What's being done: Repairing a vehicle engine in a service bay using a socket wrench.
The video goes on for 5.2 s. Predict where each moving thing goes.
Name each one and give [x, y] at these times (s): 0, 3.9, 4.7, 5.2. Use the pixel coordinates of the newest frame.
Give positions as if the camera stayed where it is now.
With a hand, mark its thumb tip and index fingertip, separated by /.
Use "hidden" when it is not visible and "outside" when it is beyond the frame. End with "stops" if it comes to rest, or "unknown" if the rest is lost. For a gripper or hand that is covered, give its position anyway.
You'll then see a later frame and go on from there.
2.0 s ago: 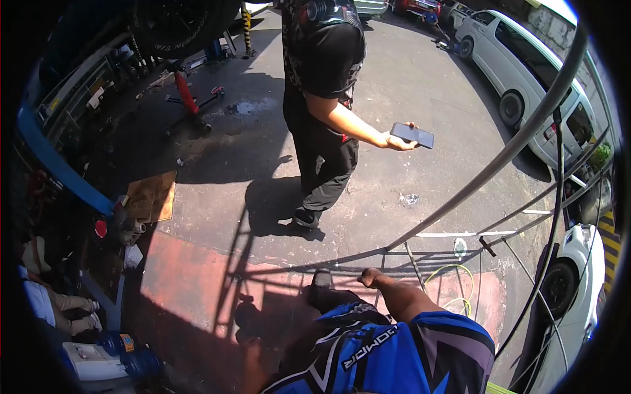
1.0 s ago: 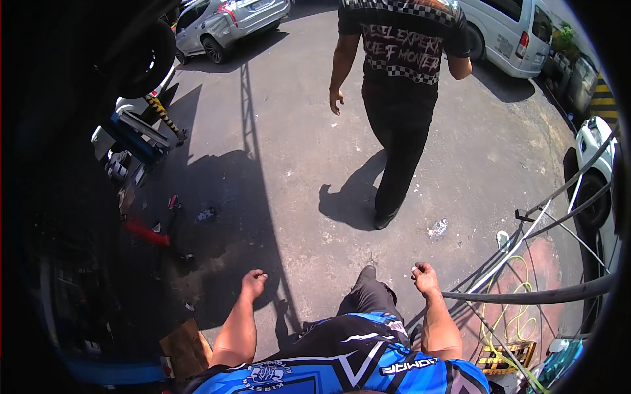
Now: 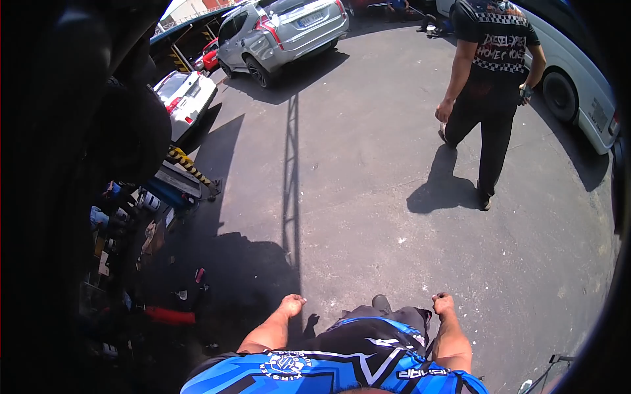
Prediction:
left hand: [306, 300]/[303, 300] [200, 59]/[198, 59] [201, 69]/[200, 70] [201, 83]/[200, 84]
right hand: [433, 298]/[437, 297] [209, 51]/[210, 50] [220, 72]/[223, 71] [206, 72]/[208, 72]

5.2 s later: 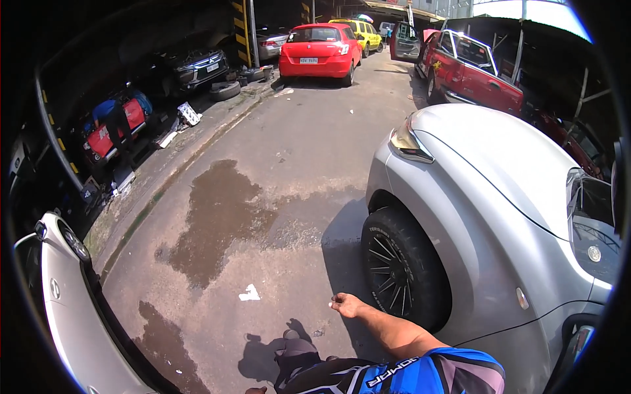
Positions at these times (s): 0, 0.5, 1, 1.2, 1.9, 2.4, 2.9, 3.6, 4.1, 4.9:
left hand: [269, 376]/[265, 371] [225, 214]/[225, 218] [234, 160]/[231, 165] [227, 158]/[225, 163] [238, 94]/[236, 97] [233, 97]/[231, 99] [243, 72]/[242, 74] [236, 74]/[236, 76] [240, 68]/[239, 69] [239, 57]/[238, 59]
right hand: [331, 303]/[337, 299] [337, 238]/[335, 239] [293, 147]/[296, 151] [272, 115]/[276, 118] [277, 105]/[278, 108] [266, 79]/[268, 81] [274, 76]/[275, 77] [263, 69]/[263, 70] [264, 66]/[265, 67] [255, 55]/[256, 56]

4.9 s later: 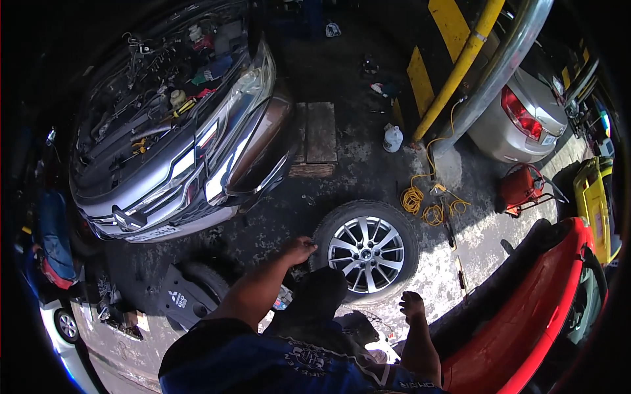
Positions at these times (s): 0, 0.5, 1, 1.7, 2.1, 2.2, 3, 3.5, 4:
left hand: [317, 246]/[310, 241] [312, 183]/[304, 181] [246, 60]/[234, 59] [239, 74]/[219, 82] [232, 63]/[216, 79] [229, 61]/[215, 78] [209, 61]/[199, 73] [200, 85]/[188, 91] [202, 85]/[191, 89]
right hand: [406, 294]/[404, 294] [444, 275]/[443, 280] [445, 121]/[444, 125] [288, 18]/[286, 21] [260, 21]/[255, 24] [260, 20]/[254, 24] [249, 25]/[243, 28] [227, 33]/[220, 37] [223, 40]/[216, 42]

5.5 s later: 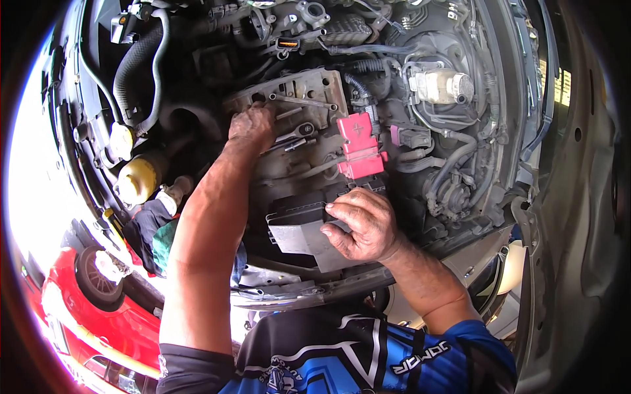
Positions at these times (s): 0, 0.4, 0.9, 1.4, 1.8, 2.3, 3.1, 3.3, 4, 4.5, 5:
long socket extension bar: hidden hidden hidden hidden hidden hidden [280, 157] [292, 224] [351, 254] [338, 248] [340, 244]
left hand: [263, 122]/[267, 113] [274, 168]/[260, 158] [282, 168]/[265, 155] [279, 167]/[265, 156] [270, 163]/[262, 158] [271, 164]/[263, 156] [256, 178]/[248, 173] [264, 241]/[259, 234] [273, 167]/[268, 156] [322, 137]/[322, 129] [311, 141]/[318, 133]
right hand: [325, 226]/[333, 207] [326, 228]/[334, 208] [326, 225]/[334, 206] [327, 224]/[336, 205] [325, 226]/[333, 206] [326, 223]/[334, 205] [327, 217]/[337, 192] [321, 221]/[328, 189] [367, 244]/[375, 230] [352, 243]/[362, 225] [352, 242]/[361, 223]

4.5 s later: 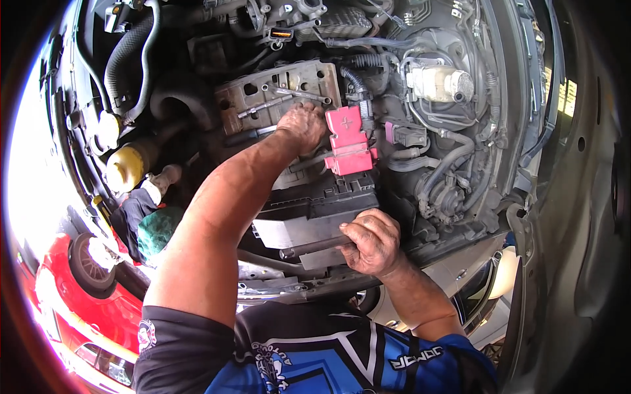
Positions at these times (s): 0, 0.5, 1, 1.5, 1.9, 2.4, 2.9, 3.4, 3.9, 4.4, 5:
ratchet wrench with dark grip: [258, 132] [258, 132] [258, 132] [258, 132] [258, 132] [258, 132] [258, 132] [258, 132] [258, 132] [266, 129] [273, 127]
long socket extension bar: [320, 246] [322, 243] [323, 240] [326, 238] [323, 199] [320, 187] [318, 166] [331, 155] [360, 152] [353, 148] [405, 115]
small chrome socket: hidden hidden hidden [301, 128] [266, 152] [280, 141] [293, 131] [306, 122] [354, 109] [343, 98] [418, 51]
left hand: [314, 131]/[314, 123] [302, 135]/[310, 128] [304, 135]/[307, 130] [286, 143]/[296, 125] [257, 158]/[271, 140] [276, 169]/[287, 164] [274, 150]/[275, 109] [74, 176]/[68, 176] [84, 159]/[76, 158] [265, 133]/[269, 115] [302, 135]/[296, 119]
right hand: [335, 242]/[346, 225] [335, 241]/[345, 222] [334, 239]/[344, 222] [333, 239]/[344, 223] [340, 215]/[347, 200] [339, 208]/[343, 202] [328, 188]/[329, 188] [340, 186]/[341, 177] [356, 185]/[351, 177] [355, 183]/[346, 174] [397, 140]/[386, 124]

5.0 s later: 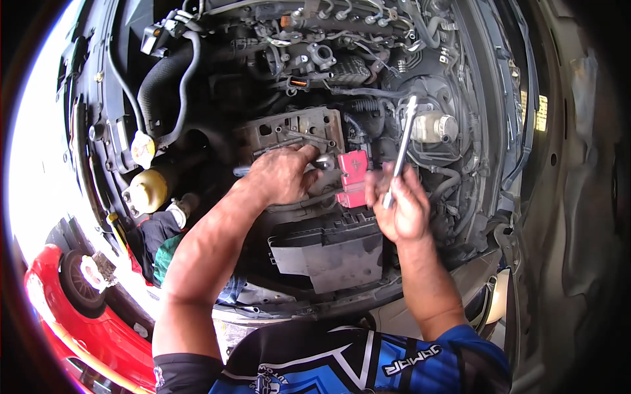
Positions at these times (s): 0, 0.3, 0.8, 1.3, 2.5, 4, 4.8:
ratchet wrench with dark grip: [288, 165] [293, 166] [299, 156] [325, 100] [378, 92] [395, 86] [374, 84]
long socket extension bar: [402, 156] [370, 126] [354, 114] [355, 69] [360, 74] [361, 64] [357, 69]
small chrome socket: [412, 103] [395, 82] [361, 75] [345, 49] [351, 52] hidden hidden
long metal pipe: [80, 158] [80, 158] [80, 158] [80, 158] [80, 158] [47, 135] [443, 53]
left hand: [314, 173]/[308, 160] [331, 196]/[322, 172] [336, 176]/[331, 152] [308, 114]/[304, 95] [351, 150]/[365, 113] [46, 167]/[52, 153] outside/[465, 50]
right hand: [396, 176]/[387, 164] [361, 141]/[359, 132] [353, 131]/[347, 126] [354, 86]/[351, 84] [354, 96]/[359, 94] [357, 79]/[362, 73] [354, 71]/[363, 61]

